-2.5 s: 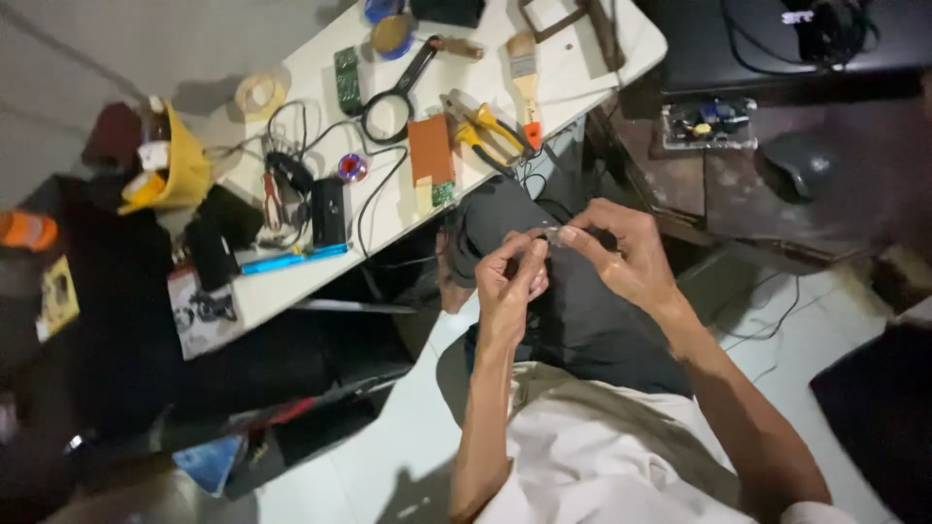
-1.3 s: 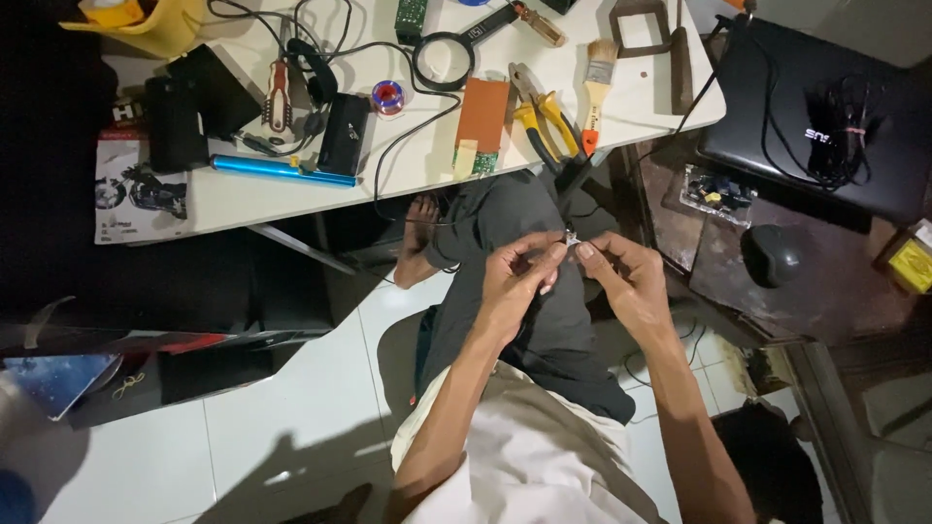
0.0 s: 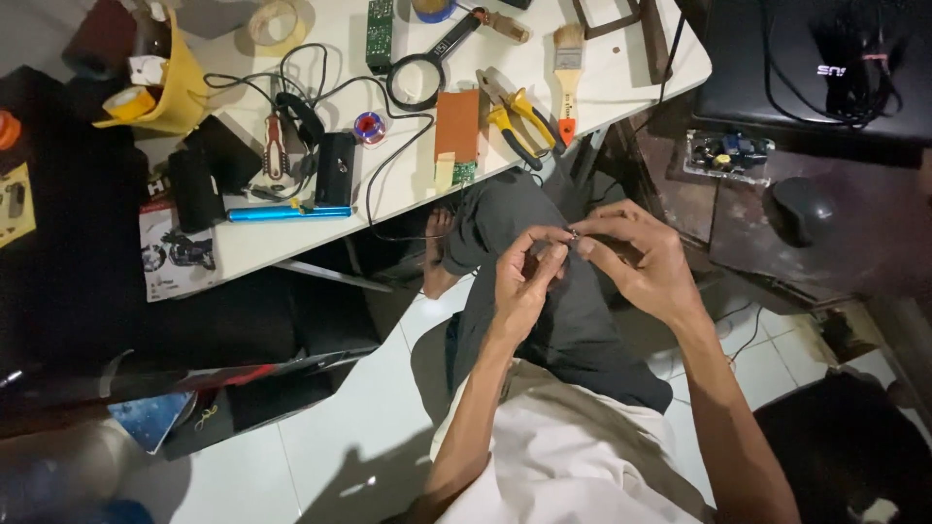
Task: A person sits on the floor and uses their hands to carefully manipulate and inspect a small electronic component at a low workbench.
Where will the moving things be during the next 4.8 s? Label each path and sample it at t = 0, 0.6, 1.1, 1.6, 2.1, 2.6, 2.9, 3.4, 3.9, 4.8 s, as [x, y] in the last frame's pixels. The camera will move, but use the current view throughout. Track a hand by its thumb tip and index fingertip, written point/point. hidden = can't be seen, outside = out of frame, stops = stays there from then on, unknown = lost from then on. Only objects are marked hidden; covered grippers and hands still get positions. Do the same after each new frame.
small electronic component: [571, 237] [565, 235] [564, 231] [578, 210] [601, 212] [591, 208] [585, 207] [600, 215] [610, 221] [607, 223]
small metal blade: [578, 237] hidden hidden [609, 202] [616, 205] [618, 205] [620, 205] [622, 205] [610, 225] [618, 227]
left hand: [559, 247]/[566, 240] [560, 236]/[567, 240] [567, 245]/[546, 223] [571, 217]/[575, 203] [589, 224]/[597, 214] [582, 218]/[592, 209] [573, 224]/[576, 212] [594, 231]/[593, 214] [605, 234]/[607, 219] [604, 239]/[602, 218]
right hand: [590, 241]/[578, 228] [590, 238]/[588, 235] [579, 223]/[580, 222] [625, 211]/[620, 204] [628, 211]/[624, 200] [605, 225]/[608, 223] [618, 230]/[608, 226] [637, 215]/[637, 191] [624, 224]/[617, 224] [637, 230]/[639, 218]

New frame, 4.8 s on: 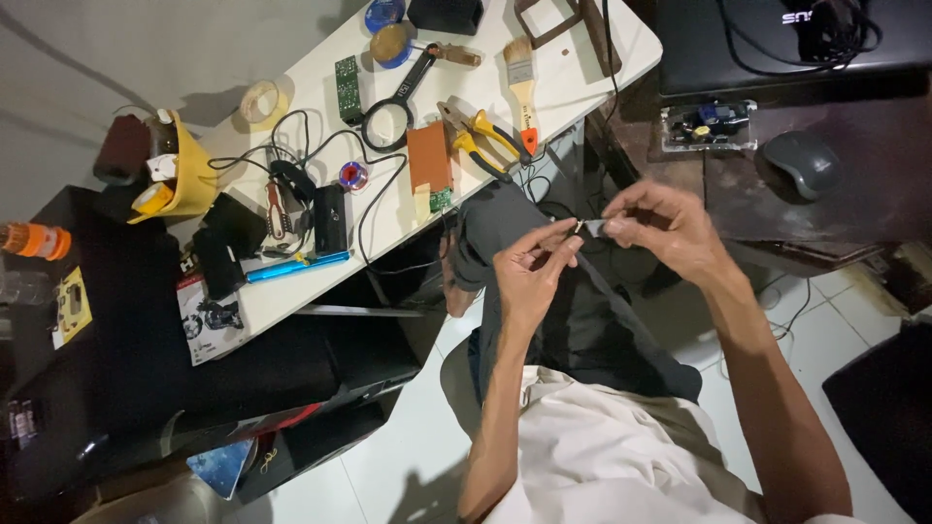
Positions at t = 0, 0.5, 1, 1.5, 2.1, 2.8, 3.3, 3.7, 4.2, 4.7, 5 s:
small electronic component: [578, 227] [570, 227] [566, 230] [558, 225] [553, 225] [570, 227] [574, 227] [573, 226] stops
small metal blade: [596, 227] [576, 231] stops
left hand: [579, 242]/[573, 223] [572, 244]/[569, 224] [567, 244]/[570, 226] [557, 238]/[561, 225] [550, 237]/[553, 225] [570, 238]/[568, 225] stops
right hand: [614, 226]/[614, 214] [587, 230]/[587, 238] [593, 235]/[594, 244] [600, 219]/[595, 225] [591, 226]/[584, 234] [589, 229]/[596, 245] [592, 222]/[603, 248] [591, 223]/[599, 242] stops

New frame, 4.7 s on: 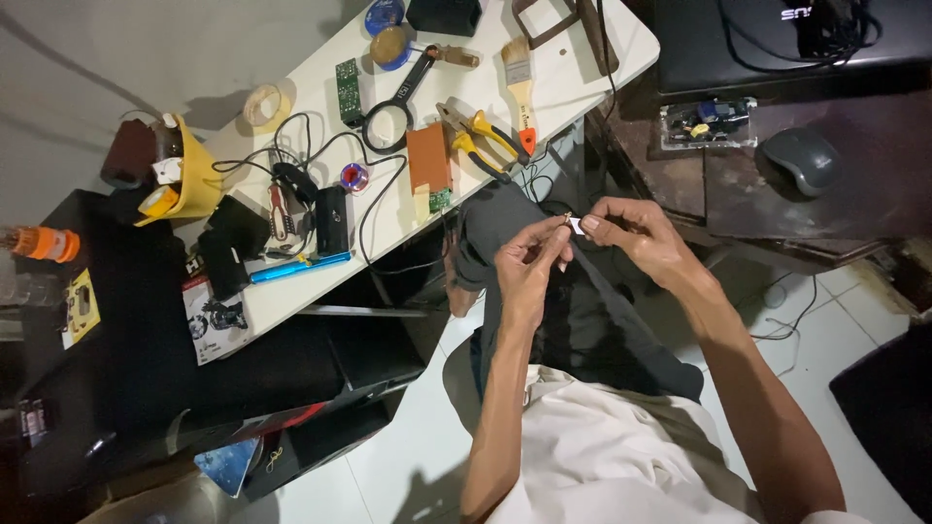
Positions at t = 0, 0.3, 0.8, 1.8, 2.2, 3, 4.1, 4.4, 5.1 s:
small electronic component: [568, 220] [569, 220] [570, 219] [555, 223] [545, 228] [536, 234] [541, 233] [543, 233] [550, 228]
small metal blade: [577, 226] [576, 226] [577, 225] [562, 228] [551, 233] [544, 238] [549, 238] [551, 238] [562, 238]
left hand: [566, 231]/[565, 221] [570, 231]/[567, 220] [572, 229]/[570, 219] [555, 234]/[555, 224] [543, 239]/[543, 228] [534, 242]/[535, 232] [539, 244]/[537, 231] [542, 243]/[541, 232] [545, 239]/[544, 228]
right hand: [588, 217]/[595, 239] [587, 215]/[595, 237] [589, 215]/[596, 237] [569, 219]/[575, 237] [558, 222]/[561, 238] [560, 229]/[561, 245] [560, 237]/[567, 263] [560, 240]/[572, 265] [571, 233]/[586, 263]

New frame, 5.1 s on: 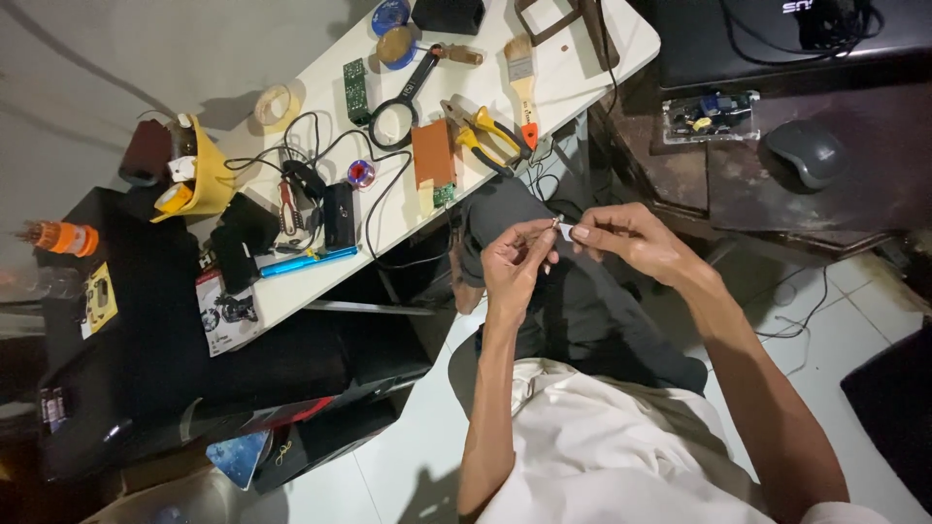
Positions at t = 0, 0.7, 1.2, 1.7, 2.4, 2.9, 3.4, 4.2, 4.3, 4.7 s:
small electronic component: [558, 223] [559, 225] [549, 227] [545, 237] [536, 241] [532, 241] [542, 261] [548, 235] stops
small metal blade: [568, 231] [563, 233] [554, 233] [549, 242] [543, 243] [537, 245] [594, 180] [554, 242] stops
left hand: [552, 234]/[552, 223] [556, 237]/[555, 225] [549, 241]/[548, 229] [543, 250]/[544, 238] [532, 251]/[536, 241] [533, 253]/[533, 243] [534, 267]/[537, 253] [545, 249]/[546, 234] stops
right hand: [577, 227]/[592, 257] [572, 225]/[584, 252] [562, 227]/[572, 252] [555, 233]/[564, 255] [549, 237]/[561, 258] [546, 239]/[553, 261] [604, 182]/[601, 204] [564, 230]/[582, 259] stops

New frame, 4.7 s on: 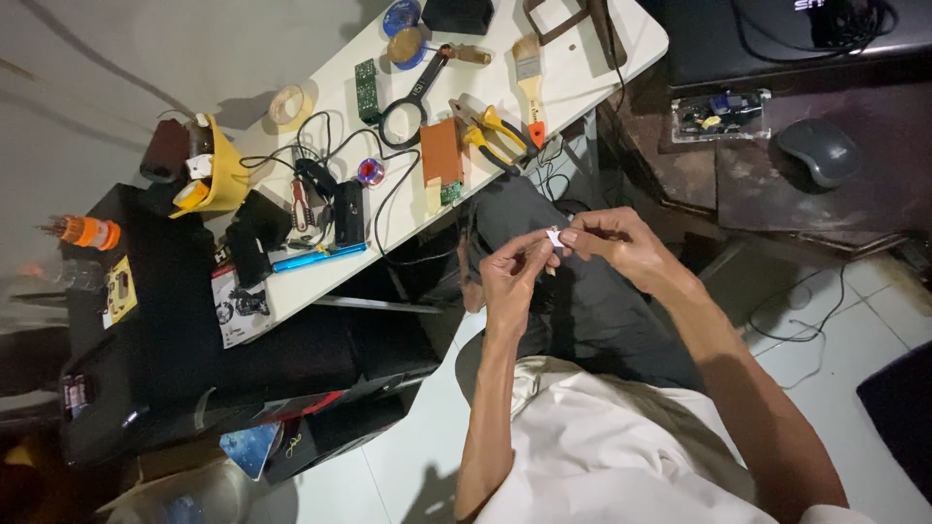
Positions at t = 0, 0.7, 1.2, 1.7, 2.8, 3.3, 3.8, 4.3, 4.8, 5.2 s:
small electronic component: [550, 233] [534, 249] [530, 246] [528, 250] [525, 251] [522, 252] [522, 255] [517, 256] [517, 255] [512, 249]
small metal blade: [555, 237] [540, 253] [534, 250] [533, 252] [529, 254] [527, 256] [527, 260] [522, 258] stops
left hand: [549, 244]/[551, 231] [532, 259]/[534, 249] [530, 256]/[531, 243] [524, 259]/[528, 248] [522, 261]/[524, 253] [520, 266]/[522, 253] [520, 269]/[519, 255] [514, 269]/[518, 257] [517, 267]/[519, 255] [513, 260]/[514, 246]
right hand: [565, 228]/[581, 256] [546, 241]/[556, 264] [543, 241]/[551, 265] [542, 246]/[547, 266] [538, 245]/[543, 263] [536, 245]/[545, 270] [535, 252]/[540, 272] [529, 247]/[538, 271] [532, 250]/[543, 274] [518, 244]/[525, 267]

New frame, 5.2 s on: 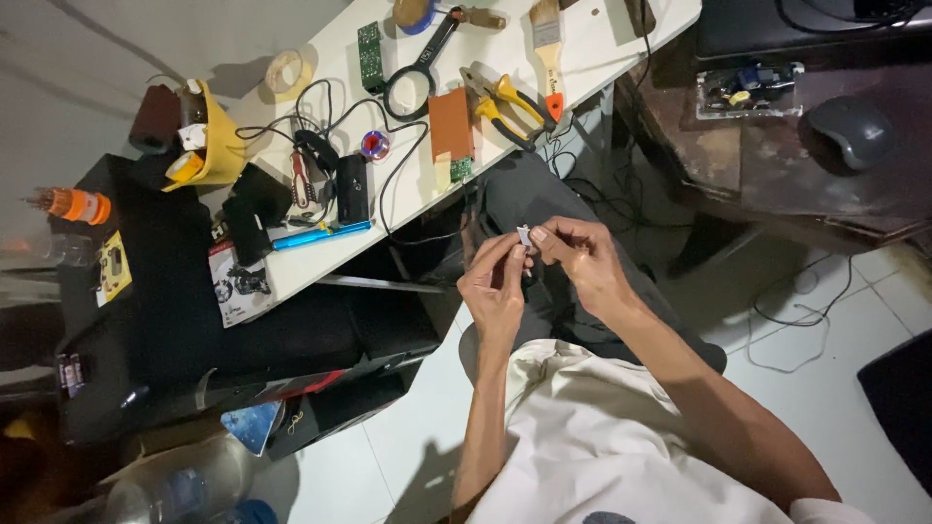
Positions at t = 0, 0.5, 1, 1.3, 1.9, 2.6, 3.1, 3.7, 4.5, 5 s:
small electronic component: [521, 234] [531, 238] [529, 242] [585, 279] [546, 227] [560, 217] [567, 219] [581, 225] stops
small metal blade: [527, 239] [537, 239] [535, 244] [593, 173] [577, 186] hidden hidden hidden [582, 210] [584, 205]
left hand: [522, 246]/[524, 231] [527, 251]/[532, 239] [525, 252]/[530, 241] [576, 283]/[580, 275] [545, 240]/[542, 220] [562, 233]/[562, 218] [557, 232]/[567, 216] [576, 240]/[580, 225] stops
right hand: [527, 229]/[534, 254] [544, 228]/[552, 250] [544, 232]/[548, 251] [599, 162]/[597, 188] [601, 201]/[577, 193] [569, 218]/[571, 210] [577, 210]/[578, 210] [596, 206]/[592, 201] [603, 207]/[598, 199] [589, 222]/[588, 221]

